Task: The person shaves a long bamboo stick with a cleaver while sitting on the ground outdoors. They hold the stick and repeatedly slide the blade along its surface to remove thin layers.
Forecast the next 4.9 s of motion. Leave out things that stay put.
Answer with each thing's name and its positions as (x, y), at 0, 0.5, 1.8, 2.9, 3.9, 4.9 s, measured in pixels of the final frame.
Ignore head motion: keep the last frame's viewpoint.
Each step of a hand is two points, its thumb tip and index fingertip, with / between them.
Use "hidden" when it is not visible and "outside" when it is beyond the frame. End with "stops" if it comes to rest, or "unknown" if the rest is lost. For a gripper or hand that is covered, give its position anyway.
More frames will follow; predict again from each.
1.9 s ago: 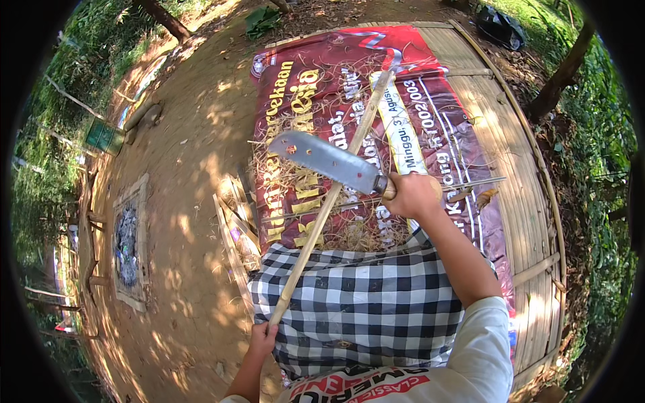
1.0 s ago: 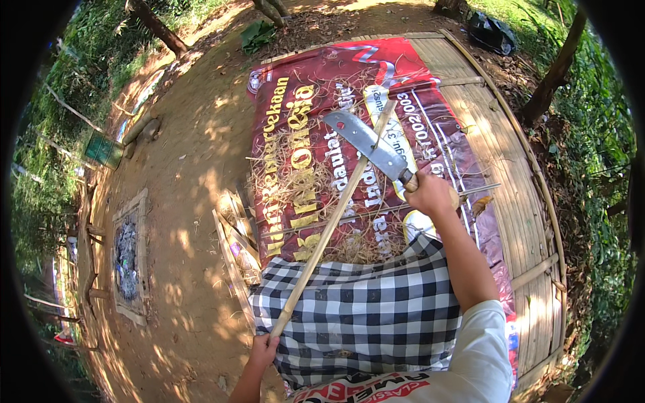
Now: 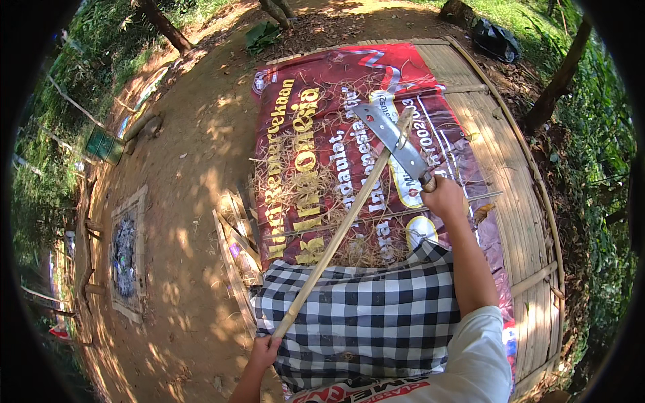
cleaver with wooden handle: (405, 154) (326, 234) (455, 146) (340, 213) (438, 146) (371, 197)
long bamboo stick: (348, 222) (323, 208) (334, 203) (319, 238) (307, 250) (317, 242)
left hand: (279, 337)/(275, 346) (277, 337)/(275, 347) (276, 340)/(274, 346) (274, 358)/(267, 358) (257, 376)/(257, 375) (255, 358)/(255, 357)
right hand: (425, 191)/(433, 187) (367, 242)/(372, 227) (451, 177)/(458, 180) (375, 237)/(378, 218) (436, 180)/(444, 178) (413, 213)/(416, 200)

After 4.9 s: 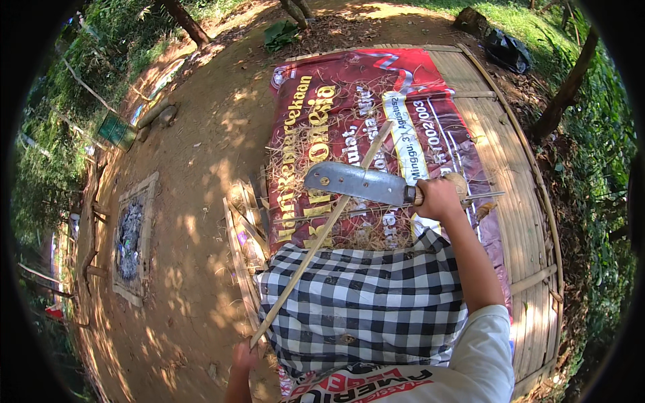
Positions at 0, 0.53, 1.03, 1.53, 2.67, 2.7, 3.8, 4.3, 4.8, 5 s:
cleaver with wooden handle: (379, 187) (410, 206) (367, 255) (376, 229) (357, 259) (358, 258) (380, 205) (364, 238) (381, 230) (427, 175)
long bamboo stick: (324, 232) (342, 225) (342, 231) (334, 237) (337, 266) (337, 267) (332, 249) (338, 261) (339, 272) (339, 279)
left hand: (255, 342)/(254, 341) (254, 339)/(254, 338) (250, 346)/(250, 342) (254, 349)/(254, 346) (261, 346)/(256, 339) (261, 346)/(255, 338) (261, 345)/(256, 339) (258, 350)/(254, 344) (254, 357)/(251, 351) (256, 359)/(253, 352)
right hand: (418, 204)/(421, 192) (452, 225)/(457, 212) (415, 253)/(417, 242) (414, 247)/(422, 238) (395, 268)/(400, 257) (397, 267)/(402, 256) (419, 218)/(424, 213) (407, 246)/(411, 236) (420, 242)/(426, 233) (450, 213)/(458, 207)

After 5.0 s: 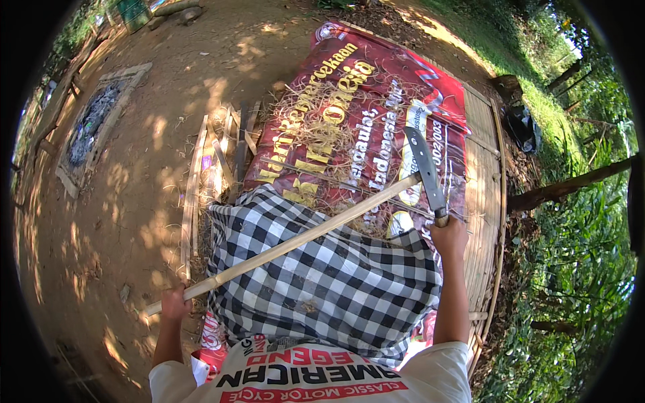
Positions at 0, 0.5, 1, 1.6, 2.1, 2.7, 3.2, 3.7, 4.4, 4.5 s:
cleaver with wooden handle: (430, 183) (421, 182) (355, 201) (318, 220) (314, 218) (320, 221) (330, 215) (338, 198) (319, 210) (371, 178)
long bamboo stick: (297, 242) (286, 244) (296, 218) (251, 227) (306, 220) (317, 218) (321, 214) (322, 209) (320, 200) (318, 208)
left hand: (185, 298)/(183, 289) (209, 298)/(191, 294) (226, 295)/(220, 306) (158, 307)/(152, 325) (216, 284)/(208, 300) (240, 291)/(233, 303) (243, 288)/(235, 303) (240, 287)/(233, 302) (236, 288)/(230, 302) (235, 288)/(229, 302)
right hand: (436, 224)/(443, 222) (427, 222)/(435, 221) (385, 247)/(393, 235) (349, 256)/(357, 238) (345, 252)/(356, 237) (363, 235)/(367, 225) (371, 232)/(374, 222) (375, 220)/(378, 214) (359, 221)/(363, 214) (395, 208)/(400, 203)

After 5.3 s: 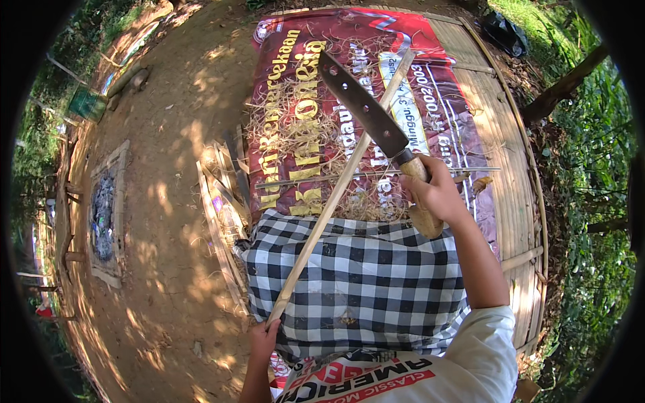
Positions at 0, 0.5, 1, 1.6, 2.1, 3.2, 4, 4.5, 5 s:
cleaver with wooden handle: (383, 129) (413, 141) (409, 152) (434, 160) (434, 165) (420, 181) (438, 169) (396, 205) (407, 212)
long bamboo stick: (339, 192) (342, 201) (351, 202) (363, 220) (362, 223) (357, 227) (360, 238) (350, 239) (355, 242)
left hand: (278, 320)/(275, 327) (276, 322)/(269, 329) (277, 322)/(268, 330) (272, 321)/(263, 326) (269, 320)/(260, 322) (265, 325)/(258, 328) stops
right hand: (403, 179)/(406, 174) (416, 195)/(420, 188) (427, 211)/(430, 202) (451, 199)/(449, 210) (445, 219)/(448, 218) (439, 239)/(439, 232) (436, 234)/(436, 222) (412, 268)/(412, 258) (423, 276)/(416, 269)

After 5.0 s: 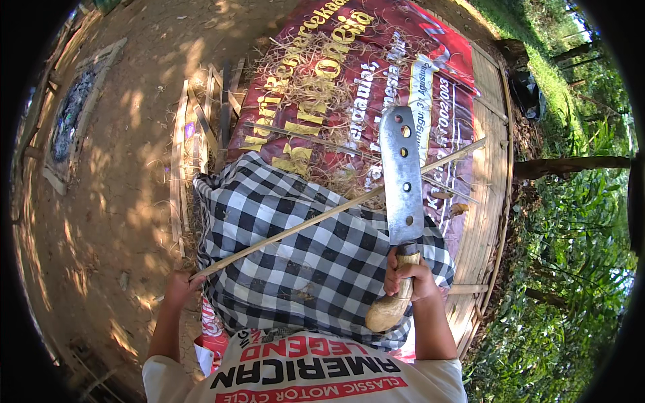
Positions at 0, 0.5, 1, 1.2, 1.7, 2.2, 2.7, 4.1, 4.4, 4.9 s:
cleaver with wooden handle: (404, 207) (387, 205) (444, 185) (383, 189) (415, 173) (399, 170) (380, 176) (349, 216) (301, 220) (424, 212)
long bamboo stick: (324, 217) (321, 200) (322, 189) (324, 189) (327, 184) (332, 192) (330, 194) (264, 229) (212, 226) (366, 201)
left hand: (204, 278)/(195, 280) (203, 281)/(196, 283) (204, 278)/(195, 283) (204, 274)/(194, 278) (205, 278)/(200, 281) (207, 277)/(199, 279) (209, 277)/(201, 279) (152, 292)/(135, 298) (112, 329)/(100, 344) (231, 257)/(216, 261)
right hand: (400, 274)/(394, 264) (389, 271)/(387, 261) (417, 238)/(418, 235) (379, 249)/(382, 247) (397, 233)/(398, 225) (386, 231)/(388, 225) (371, 241)/(374, 233) (342, 283)/(346, 276) (311, 290)/(311, 278) (395, 270)/(398, 260)

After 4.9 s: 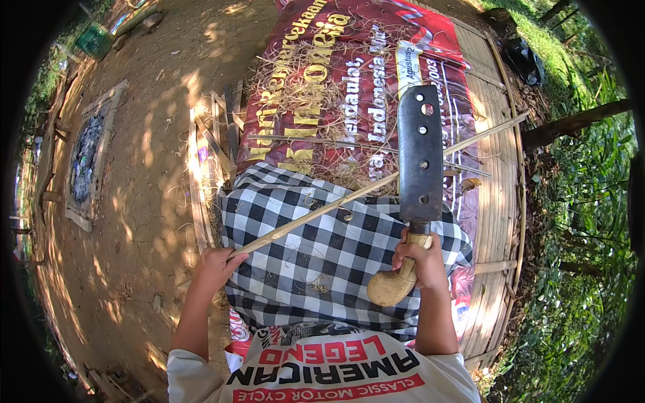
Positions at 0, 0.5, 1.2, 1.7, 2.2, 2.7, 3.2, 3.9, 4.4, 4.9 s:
cleaver with wooden handle: (421, 186) (382, 182) (379, 177) (331, 207) (355, 194) (325, 216) (358, 195) (318, 226) (326, 218) (340, 205)
long bamboo stick: (368, 188) (351, 190) (347, 182) (348, 184) (351, 184) (345, 193) (346, 188) (345, 191) (343, 186) (344, 179)
left hand: (246, 256)/(232, 262) (261, 249)/(245, 256) (262, 250)/(246, 258) (258, 251)/(241, 259) (264, 252)/(246, 261) stops
right hand: (401, 248)/(404, 238) (373, 241)/(375, 235) (372, 239)/(372, 232) (347, 266)/(348, 259) (356, 256)/(357, 248) (338, 277)/(339, 268) (355, 258)/(354, 250) (338, 284)/(335, 274) (344, 272)/(342, 264) (339, 271)/(339, 264)

